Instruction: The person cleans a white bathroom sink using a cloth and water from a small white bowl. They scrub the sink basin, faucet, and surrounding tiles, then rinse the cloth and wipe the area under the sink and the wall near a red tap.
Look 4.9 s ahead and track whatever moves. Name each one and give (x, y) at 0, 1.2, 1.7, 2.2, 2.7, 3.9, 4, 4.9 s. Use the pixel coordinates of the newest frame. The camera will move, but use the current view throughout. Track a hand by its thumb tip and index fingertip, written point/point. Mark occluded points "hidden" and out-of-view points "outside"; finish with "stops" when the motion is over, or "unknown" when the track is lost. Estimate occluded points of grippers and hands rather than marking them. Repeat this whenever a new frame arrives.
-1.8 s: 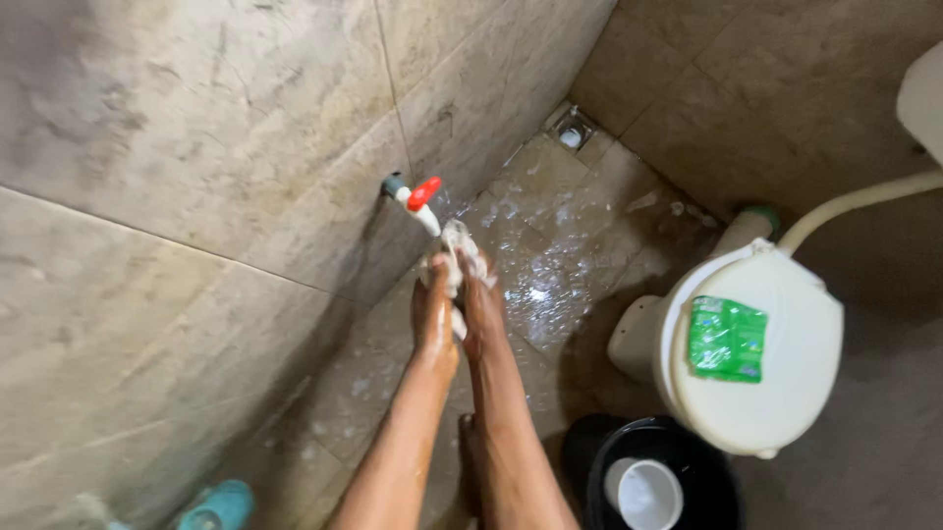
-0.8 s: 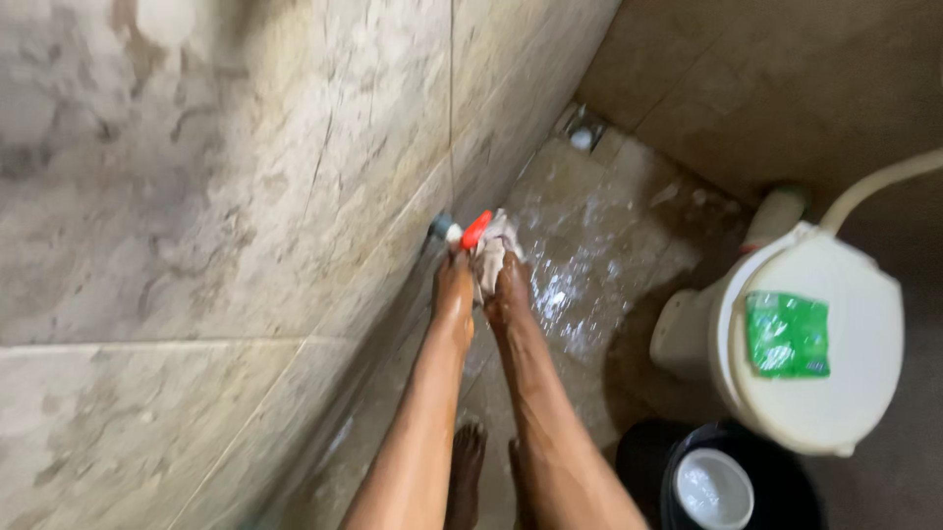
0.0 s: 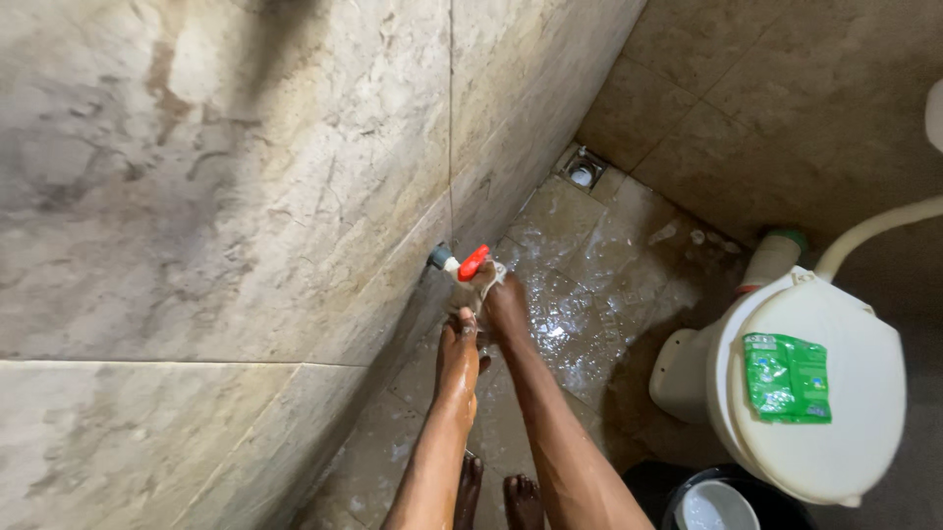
white soapy cloth: (486, 289) (470, 267) (453, 300) (525, 278) (509, 324) (464, 291) (514, 215) (469, 245)
left hand: (465, 312)/(467, 314) (472, 259)/(460, 276) (468, 318)/(472, 302) (471, 317)/(470, 308) (461, 344)/(461, 331) (353, 423)/(366, 410) (365, 423)/(380, 408) (348, 400)/(367, 386)
right hand: (485, 268)/(479, 274) (520, 315)/(522, 282) (471, 319)/(495, 306) (536, 276)/(528, 265) (517, 316)/(513, 308) (430, 275)/(434, 272) (481, 209)/(477, 214) (448, 233)/(444, 232)

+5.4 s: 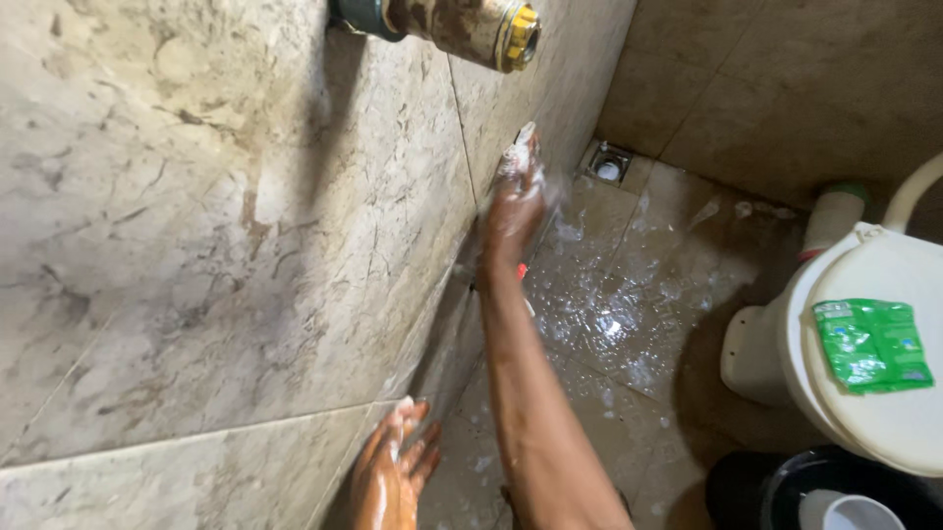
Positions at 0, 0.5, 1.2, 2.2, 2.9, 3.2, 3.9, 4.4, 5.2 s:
white soapy cloth: (520, 162) (439, 385) (487, 325) (464, 319) (465, 351) (507, 300) (492, 265) (465, 317) (430, 355)
left hand: (394, 420)/(408, 408) (415, 375)/(427, 366) (498, 333)/(483, 341) (411, 386)/(410, 370) (444, 377)/(443, 364) (448, 362)/(445, 351) (410, 338)/(408, 329) (416, 381)/(414, 368) (397, 419)/(398, 403)
right hand: (505, 191)/(508, 183) (467, 354)/(435, 358) (503, 326)/(501, 320) (454, 313)/(458, 317) (460, 345)/(483, 334) (507, 299)/(511, 297) (474, 276)/(472, 284) (473, 295)/(476, 299) (421, 367)/(432, 361)

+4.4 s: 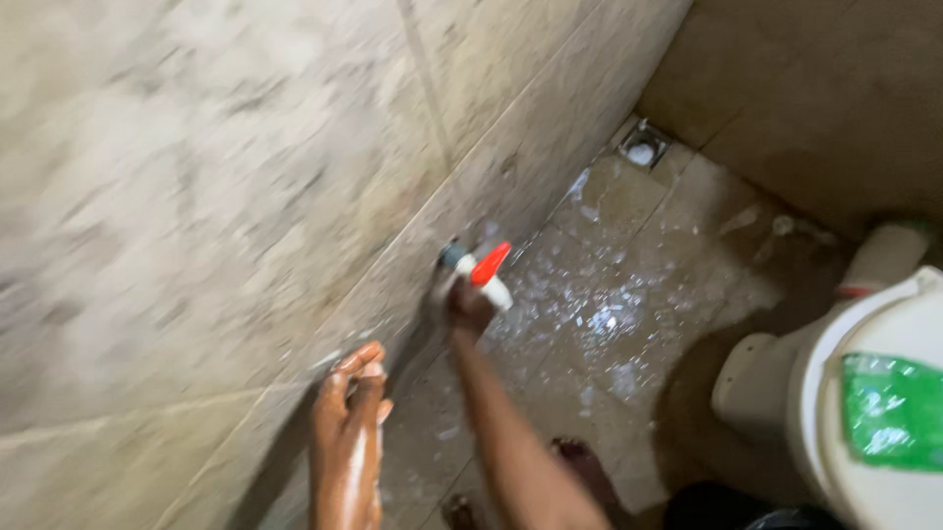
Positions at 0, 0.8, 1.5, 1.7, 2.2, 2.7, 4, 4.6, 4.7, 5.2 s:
white soapy cloth: (454, 294) (402, 333) (464, 154) (387, 248) (487, 182) (504, 170) (407, 256) (462, 197) (525, 138) (357, 287)
left hand: (371, 364)/(376, 347) (342, 406)/(350, 385) (325, 410)/(334, 388) (321, 408)/(329, 382) (352, 390)/(358, 366) (345, 340)/(356, 323) (389, 329)/(377, 304) (357, 370)/(369, 357) (349, 364)/(361, 353) (317, 349)/(323, 344)
right hand: (466, 271)/(469, 276) (388, 346)/(403, 340) (493, 134)/(490, 150) (380, 241)/(435, 235) (468, 184)/(512, 187) (502, 158)/(511, 176) (455, 219)/(489, 213) (469, 182)/(510, 176) (523, 126)/(564, 138) (347, 312)/(363, 282)

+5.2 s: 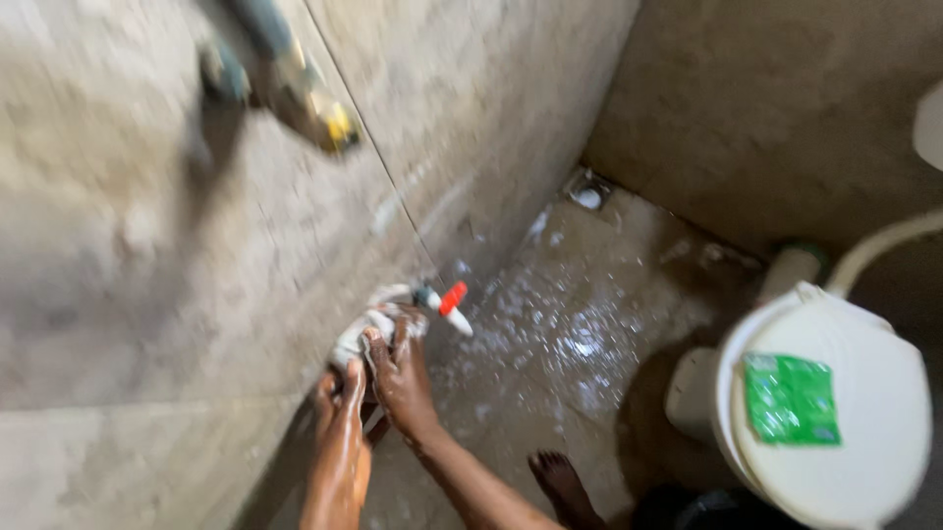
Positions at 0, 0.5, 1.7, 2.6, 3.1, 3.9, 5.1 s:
white soapy cloth: (374, 322) (473, 473) (553, 501) (365, 274) (402, 288) (419, 341) outside
small white plastic mug: hidden outside outside (582, 505) (486, 423) (498, 478) outside
left hand: (349, 371)/(351, 369) (442, 436)/(463, 417) (528, 493)/(533, 471) (361, 261)/(353, 222) (375, 330)/(388, 288) (403, 332)/(402, 332) outside
right hand: (370, 341)/(378, 318) (630, 482)/(616, 452) outside (659, 516)/(645, 500) (534, 435)/(531, 438) (514, 481)/(519, 496) outside

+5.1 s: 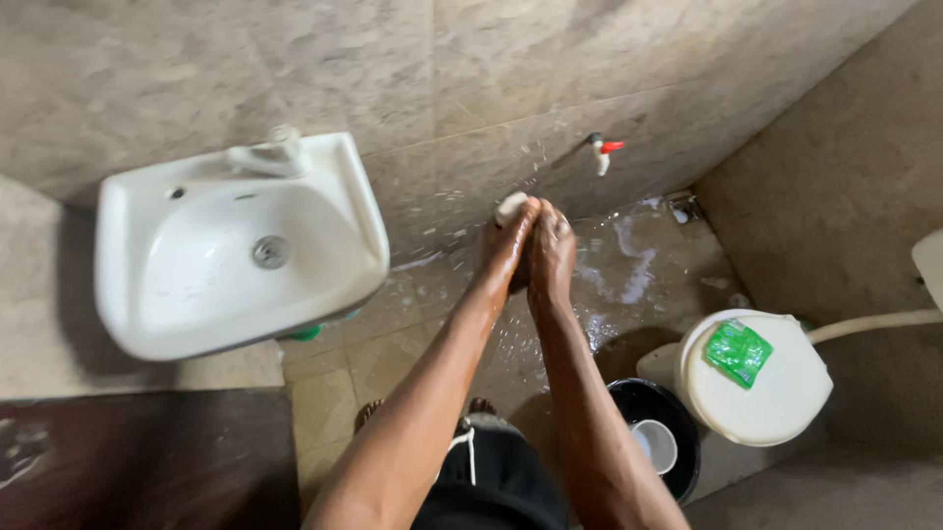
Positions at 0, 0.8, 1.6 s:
white soapy cloth: (511, 211) (311, 211) (209, 309)
left hand: (532, 208)/(525, 207) (268, 237)/(262, 241) (109, 307)/(112, 297)
right hand: (542, 211)/(538, 205) (299, 220)/(316, 204) (211, 330)/(218, 299)

